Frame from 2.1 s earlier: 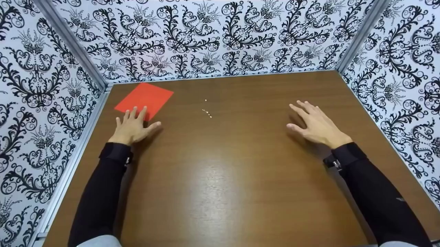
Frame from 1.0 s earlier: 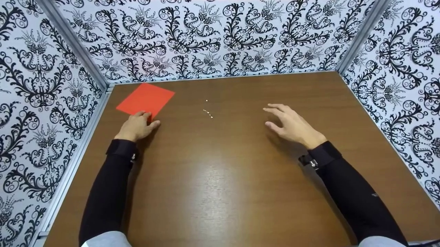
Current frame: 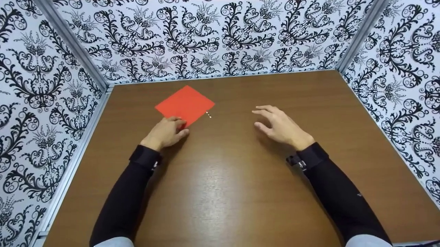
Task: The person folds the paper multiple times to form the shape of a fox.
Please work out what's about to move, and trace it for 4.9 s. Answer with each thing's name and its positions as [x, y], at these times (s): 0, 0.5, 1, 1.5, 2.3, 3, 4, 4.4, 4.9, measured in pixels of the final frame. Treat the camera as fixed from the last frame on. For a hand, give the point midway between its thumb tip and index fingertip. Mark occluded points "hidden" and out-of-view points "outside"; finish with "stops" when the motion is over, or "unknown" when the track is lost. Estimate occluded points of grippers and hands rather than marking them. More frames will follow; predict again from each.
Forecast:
red origami paper: [185, 106] [208, 110] [217, 113] [221, 117] [230, 126] [231, 130] [229, 132] stops
left hand: [188, 127] [207, 132] [216, 137] [223, 141] [234, 150] [224, 142] [219, 141] [219, 143] [215, 149]
right hand: [255, 120] [254, 121] [253, 125] [249, 129] [244, 138] [247, 141] [246, 143] [244, 145] [243, 149]

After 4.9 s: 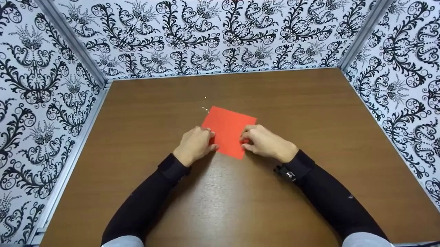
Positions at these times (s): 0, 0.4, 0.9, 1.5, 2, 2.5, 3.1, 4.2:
left hand: [214, 148] [215, 148] [215, 140] [213, 118] [214, 114] [214, 115] [216, 114] [218, 107]

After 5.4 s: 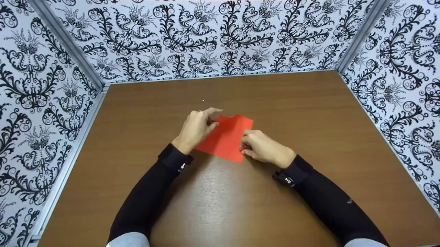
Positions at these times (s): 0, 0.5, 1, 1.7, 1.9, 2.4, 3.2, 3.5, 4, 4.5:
left hand: [221, 119] [224, 133] [228, 143] [232, 148] [232, 150] [233, 154] [234, 157] stops

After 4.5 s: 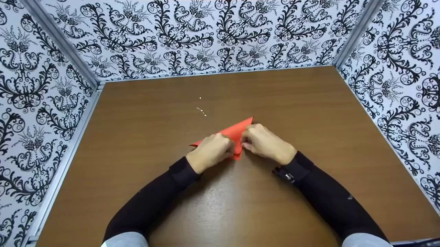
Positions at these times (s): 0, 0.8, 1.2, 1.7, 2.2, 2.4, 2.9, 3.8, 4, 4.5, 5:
right hand: [244, 147] [242, 150] [242, 150] [242, 150] [242, 150] [241, 150] [242, 150] [241, 150] [241, 150] [242, 142] [230, 135]

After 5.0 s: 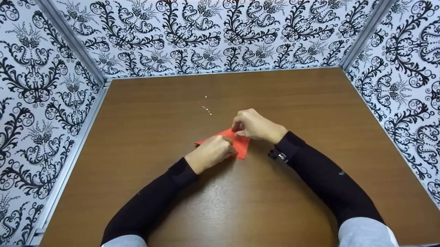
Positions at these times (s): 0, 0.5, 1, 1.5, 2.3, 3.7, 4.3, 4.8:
right hand: [235, 135] [231, 133] [229, 132] [232, 137] [227, 131] [236, 126] [244, 124] [248, 121]

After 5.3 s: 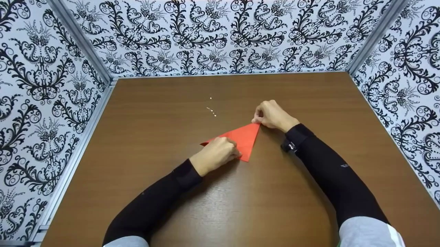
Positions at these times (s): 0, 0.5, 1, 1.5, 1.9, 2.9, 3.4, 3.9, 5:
left hand: [238, 160] [238, 159] [236, 159] [236, 159] [236, 160] [233, 148] [231, 142] [232, 140] [222, 143]
right hand: [255, 122] [262, 119] [264, 115] [251, 134] [247, 144] stops

